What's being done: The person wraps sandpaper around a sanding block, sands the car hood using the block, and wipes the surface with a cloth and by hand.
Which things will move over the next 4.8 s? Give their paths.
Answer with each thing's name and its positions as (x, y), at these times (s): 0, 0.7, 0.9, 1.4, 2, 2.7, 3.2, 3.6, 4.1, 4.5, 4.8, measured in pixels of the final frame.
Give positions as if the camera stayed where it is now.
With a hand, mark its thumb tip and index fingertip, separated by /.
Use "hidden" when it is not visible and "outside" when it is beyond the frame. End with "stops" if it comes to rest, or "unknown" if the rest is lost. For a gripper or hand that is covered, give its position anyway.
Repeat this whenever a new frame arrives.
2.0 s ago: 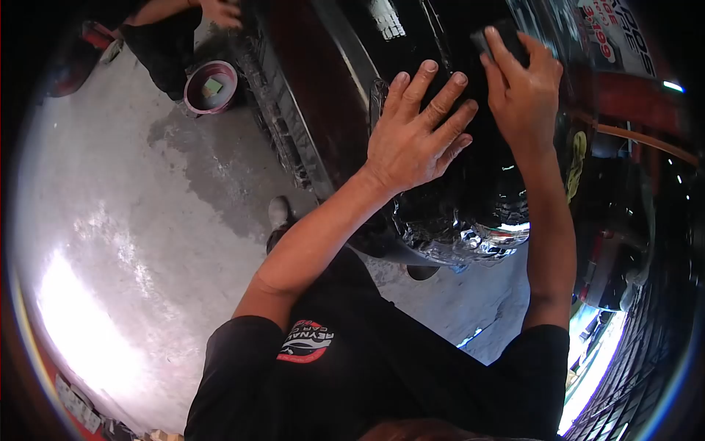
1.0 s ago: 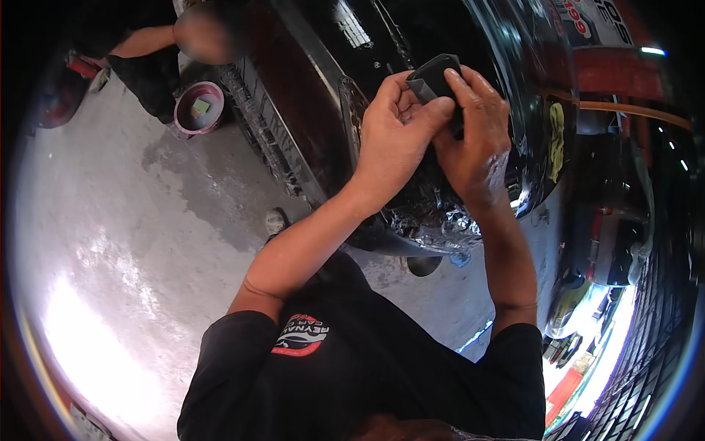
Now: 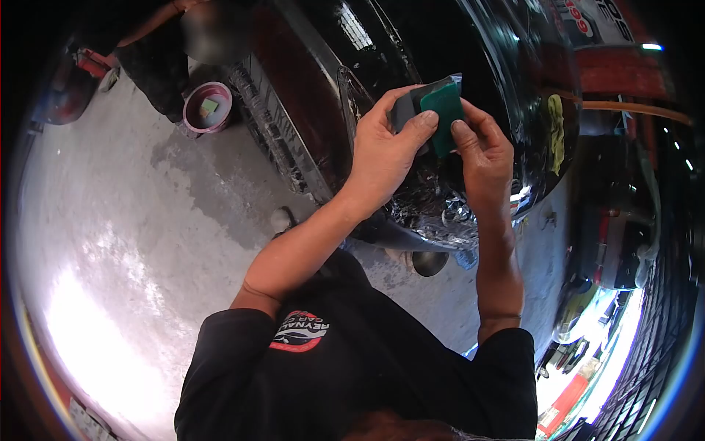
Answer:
gray sandpaper sheet: (409, 107) (463, 157) (480, 173) (510, 156) (452, 64) (435, 43) (432, 43) (424, 30) (404, 6) (401, 17) outside
green sanding block: (444, 115) (487, 156) (502, 171) (523, 146) (470, 60) (454, 38) (451, 37) (445, 24) outside (420, 8) outside
left hand: (432, 115)/(429, 95) (476, 157)/(459, 137) (495, 178)/(481, 157) (497, 138)/(489, 104) (404, 41)/(394, 15) (429, 101)/(429, 79) (427, 104)/(430, 81) stops
right hand: (453, 124)/(461, 95) (456, 193)/(483, 148) (480, 198)/(506, 168) (508, 164)/(518, 142) (459, 81)/(460, 53) (447, 59)/(440, 35) (445, 55)/(437, 32) (435, 38)/(427, 17) (419, 17)/outside (412, 21)/outside outside

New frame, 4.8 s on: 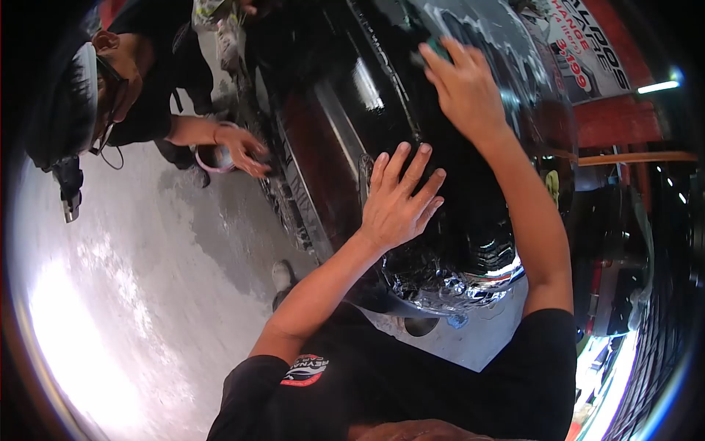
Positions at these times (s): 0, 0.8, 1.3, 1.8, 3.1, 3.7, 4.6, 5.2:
gray sandpaper sheet: (420, 58) (451, 50) (435, 22) outside hidden hidden outside (430, 7)
green sanding block: (438, 50) (461, 43) (443, 12) outside hidden hidden hidden hidden
right hand: (433, 71)/(426, 49) (463, 62)/(455, 40) (445, 30)/(437, 12) outside outside outside outside outside

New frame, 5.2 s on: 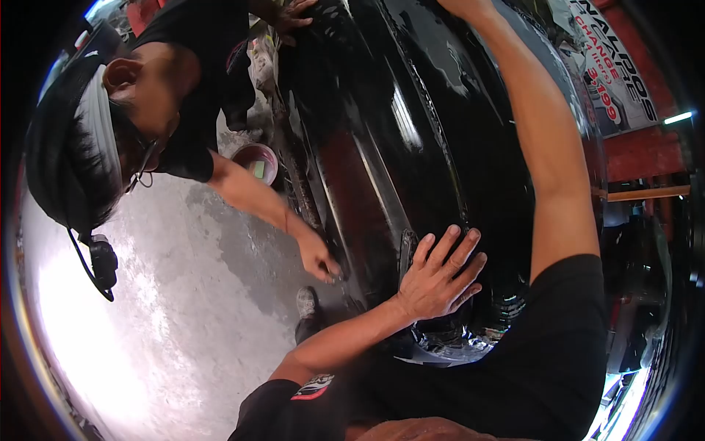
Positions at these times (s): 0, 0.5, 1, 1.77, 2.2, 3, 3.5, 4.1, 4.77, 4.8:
gray sandpaper sheet: (486, 65) (513, 110) (532, 179) hidden hidden hidden hidden hidden hidden hidden
green sanding block: hidden (520, 101) (542, 170) hidden hidden hidden hidden hidden hidden hidden
left hand: (474, 285)/(482, 258) (478, 279)/(485, 249) (480, 280)/(487, 251) (478, 283)/(482, 254) (477, 283)/(484, 254) (476, 283)/(482, 253) (478, 283)/(482, 256) (481, 277)/(483, 249) (483, 275)/(482, 236) (484, 274)/(482, 234)
right hand: outside (526, 128)/(519, 105) (541, 189)/(537, 165) (458, 18)/(454, 5) (463, 27)/(456, 13) (470, 41)/(460, 22) (505, 55)/(502, 40) (523, 80)/(519, 64) (508, 83)/(505, 66) (512, 99)/(510, 81)

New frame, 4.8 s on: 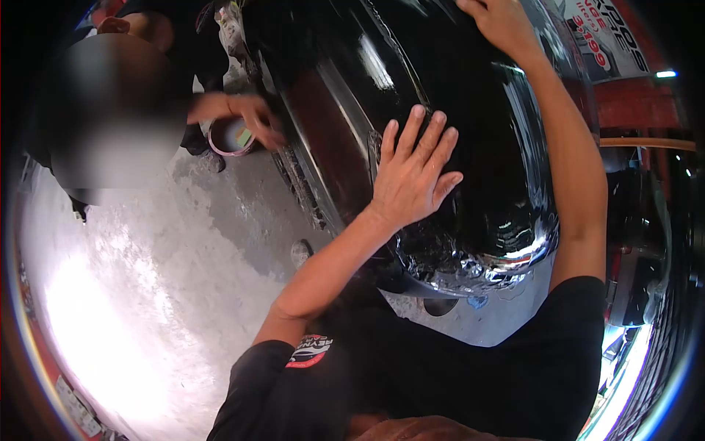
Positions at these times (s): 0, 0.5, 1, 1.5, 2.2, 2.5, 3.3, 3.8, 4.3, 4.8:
gray sandpaper sheet: hidden (540, 158) (558, 257) (541, 287) (533, 296) (526, 291) (463, 116) (430, 70) (409, 35) (397, 25)
green sanding block: hidden (554, 150) (571, 249) (549, 283) (539, 291) (533, 287) (489, 113) (453, 63) (429, 25) (419, 15)
left hand: (459, 176)/(450, 132) (437, 13)/outside (501, 150)/(457, 96) (456, 110)/(439, 75) (465, 143)/(451, 108) (473, 163)/(463, 124) (437, 213)/(442, 180) (280, 296)/(278, 288) (259, 305)/(259, 307) (258, 285)/(258, 286)
right hand: (464, 5)/outside (543, 172)/(547, 149) (559, 262)/(567, 249) (538, 293)/(546, 283) (528, 305)/(537, 295) (521, 302)/(530, 291) (474, 134)/(475, 109) (444, 82)/(437, 58) (429, 50)/(414, 24) (420, 41)/(409, 17)

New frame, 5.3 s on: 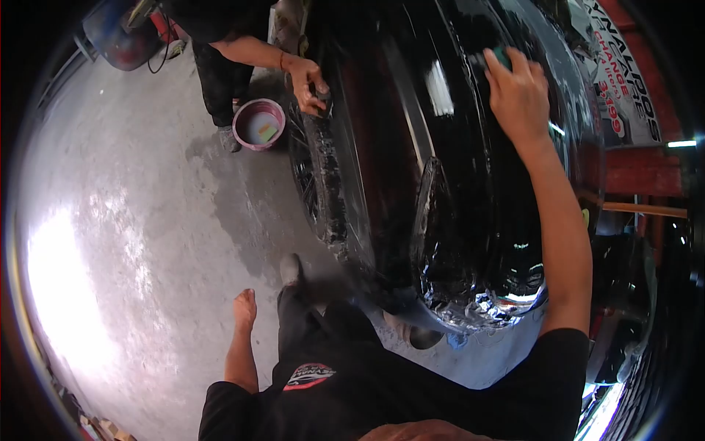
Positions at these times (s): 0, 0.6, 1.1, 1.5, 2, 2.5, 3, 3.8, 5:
gray sandpaper sheet: (481, 61) (485, 79) (482, 101) (487, 97) (492, 91) (491, 93) (515, 151) (508, 143) (491, 83)
green sanding block: (500, 57) (504, 77) (500, 96) (505, 93) (513, 89) (511, 92) (533, 150) (526, 139) (506, 83)
left hand: (251, 290)/(251, 292) (252, 285)/(251, 286) (253, 286)/(253, 287) (251, 286)/(249, 288) (251, 287)/(250, 288) (253, 291)/(252, 291) (255, 289)/(253, 287) (250, 290)/(249, 288) (335, 246)/(337, 236)
right hand: (496, 79)/(491, 58) (494, 94)/(492, 73) (491, 108)/(489, 87) (483, 83)/(481, 68) (503, 109)/(503, 91) (499, 104)/(497, 82) (521, 166)/(522, 143) (515, 157)/(513, 135) (495, 106)/(496, 86)

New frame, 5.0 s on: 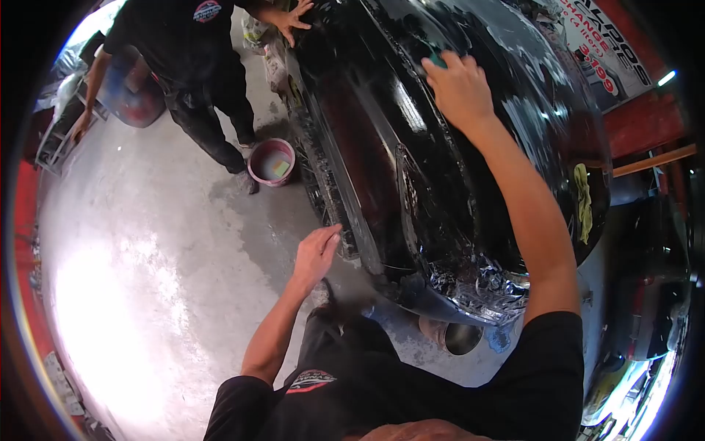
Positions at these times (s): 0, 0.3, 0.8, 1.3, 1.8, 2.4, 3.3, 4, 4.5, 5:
gray sandpaper sheet: (424, 65) (491, 184) (495, 198) (498, 213) (503, 231) hidden hidden hidden hidden hidden
green sanding block: (437, 61) (508, 181) (493, 127) (513, 211) (517, 228) (456, 79) (433, 33) (574, 238) (604, 239) (604, 261)
left hand: (334, 239)/(336, 231) (360, 253)/(360, 241) (470, 251)/(476, 237) (495, 232)/(487, 207) (445, 277)/(444, 265) (408, 250)/(409, 239) (394, 88)/(397, 72) (511, 81)/(487, 39) (585, 212)/(589, 173) (583, 223)/(590, 207)
right hand: (434, 83)/(429, 66) (497, 197)/(496, 175) (486, 145)/(485, 127) (502, 227)/(507, 205) (506, 242)/(510, 224) (448, 93)/(445, 74) (429, 56)/(430, 44) (567, 250)/(573, 234) (597, 248)/(604, 236) (596, 268)/(605, 257)

